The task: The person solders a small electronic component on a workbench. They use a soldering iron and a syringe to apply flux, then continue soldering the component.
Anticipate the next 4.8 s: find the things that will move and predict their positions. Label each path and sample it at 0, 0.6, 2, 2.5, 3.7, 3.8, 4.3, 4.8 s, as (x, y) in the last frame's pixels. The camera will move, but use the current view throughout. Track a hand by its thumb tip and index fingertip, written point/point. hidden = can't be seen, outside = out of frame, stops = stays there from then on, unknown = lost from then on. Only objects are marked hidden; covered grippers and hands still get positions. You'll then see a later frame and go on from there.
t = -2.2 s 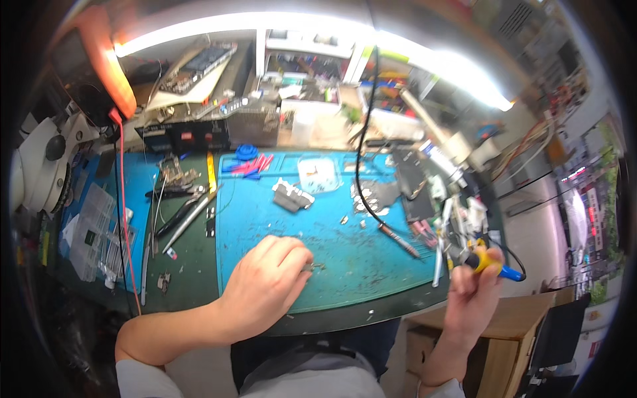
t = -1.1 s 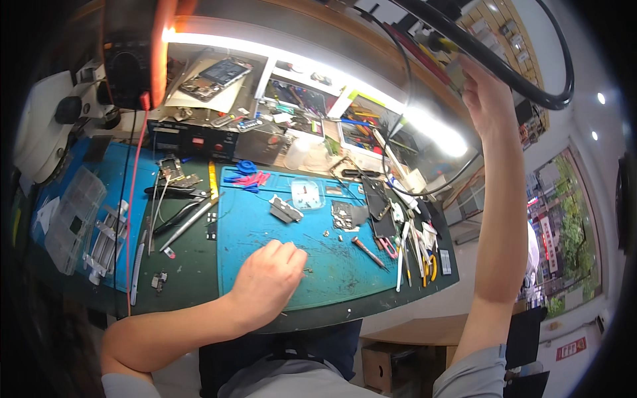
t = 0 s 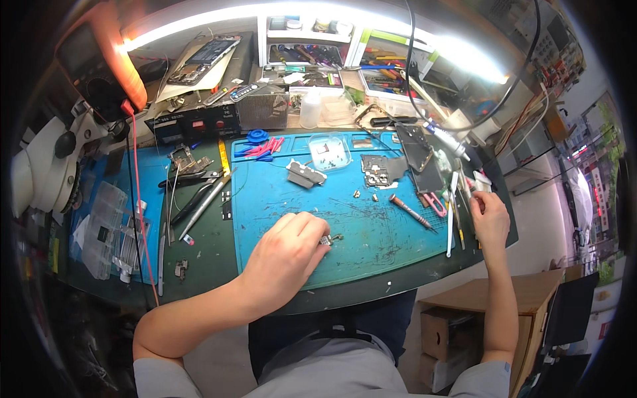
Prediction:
white cleaning toothbrush: (467, 192) (477, 182) (390, 237) (391, 231) (468, 199) (466, 196) (465, 203) (465, 203)
right hand: (474, 199)/(474, 196) (477, 199)/(481, 190) (410, 273)/(400, 247) (406, 275)/(392, 249) (476, 227)/(475, 204) (474, 224)/(472, 204) (462, 217)/(462, 207) (490, 6)/outside

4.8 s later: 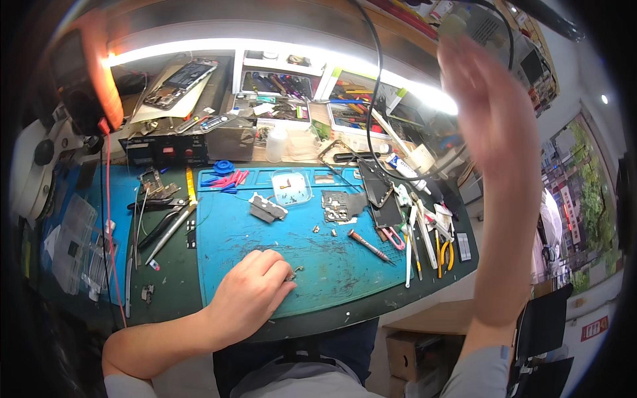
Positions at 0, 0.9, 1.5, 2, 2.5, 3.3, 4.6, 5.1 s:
yellow and blue soldering iron: hidden (475, 37) (488, 40) (461, 260) (378, 305) (370, 308) stops
right hand: (469, 51)/(459, 37) (471, 31)/(468, 30) (497, 30)/(488, 38) (475, 251)/(469, 220) (374, 311)/(373, 296) (370, 308)/(365, 299) stops

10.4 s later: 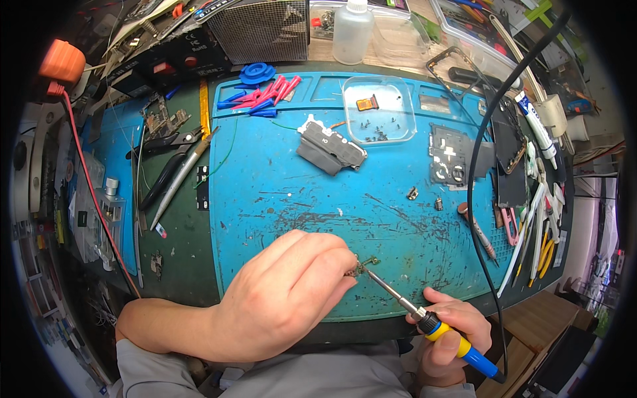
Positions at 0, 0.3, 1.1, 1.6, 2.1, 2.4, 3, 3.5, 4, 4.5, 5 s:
yellow and blue soldering iron: (438, 330) (437, 330) (439, 329) (446, 332) (455, 330) (467, 293) (480, 242) (472, 250) (461, 253) (460, 251) (451, 268)
small green circuit board: hidden (358, 268) (358, 268) (358, 268) (353, 264) (343, 241) stops
small spool of desoldering braid: hidden hidden hidden hidden hidden hidden (62, 186) (62, 186) (58, 180) (99, 345) (214, 378)
right hand: (434, 338)/(439, 308) (433, 337)/(439, 309) (435, 335)/(439, 309) (442, 346)/(445, 309) (460, 331)/(458, 304) (478, 291)/(476, 271) (474, 255)/(487, 226) (470, 270)/(474, 238) (457, 270)/(466, 241) (461, 264)/(472, 236) (448, 280)/(462, 254)

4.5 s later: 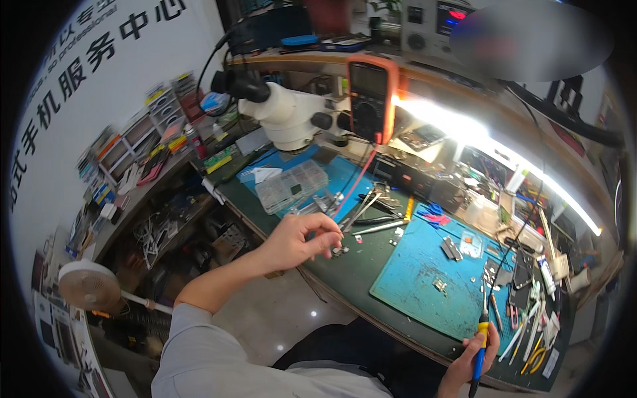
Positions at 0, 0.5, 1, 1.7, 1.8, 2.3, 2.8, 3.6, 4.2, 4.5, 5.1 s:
yellow and blue soldering iron: (483, 329) (477, 331) (540, 331) (593, 105) (590, 106) (571, 115) hidden hidden hidden hidden hidden
small spool of desoldering braid: (316, 237) (388, 290) (423, 253) hidden hidden hidden hidden hidden hidden hidden hidden
flux syringe with pink tip: hidden hidden hidden hidden hidden hidden (550, 344) (512, 321) (480, 290) stops
left hand: (335, 235)/(337, 237) (397, 276)/(397, 288) (437, 260)/(435, 264) (430, 274)/(437, 260) (428, 278)/(437, 262) (421, 286)/(430, 274) (423, 290)/(429, 281) (430, 292)/(433, 280) (426, 301)/(434, 286) (429, 291)/(434, 275) unknown
right hand: (481, 336)/(491, 324) (473, 337)/(484, 325) (539, 341)/(547, 332) (590, 104)/(592, 113) (589, 107)/(588, 112) (552, 287)/(552, 282) (544, 346)/(553, 337) (519, 328)/(524, 319) (491, 282)/(491, 272) (486, 281)/(493, 267) (495, 276)/(500, 261)

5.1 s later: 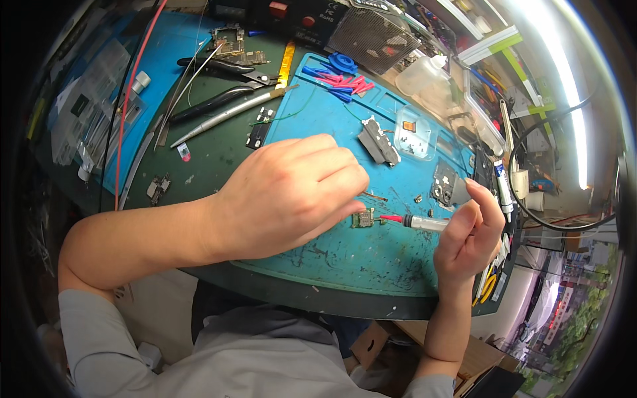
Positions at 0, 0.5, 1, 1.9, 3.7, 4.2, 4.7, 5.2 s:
right hand: (460, 204)/(471, 182) (457, 207)/(463, 185) (458, 210)/(461, 188) (451, 211)/(455, 192) (449, 213)/(450, 195) (448, 216)/(448, 200) (446, 216)/(448, 203) (448, 219)/(449, 205)

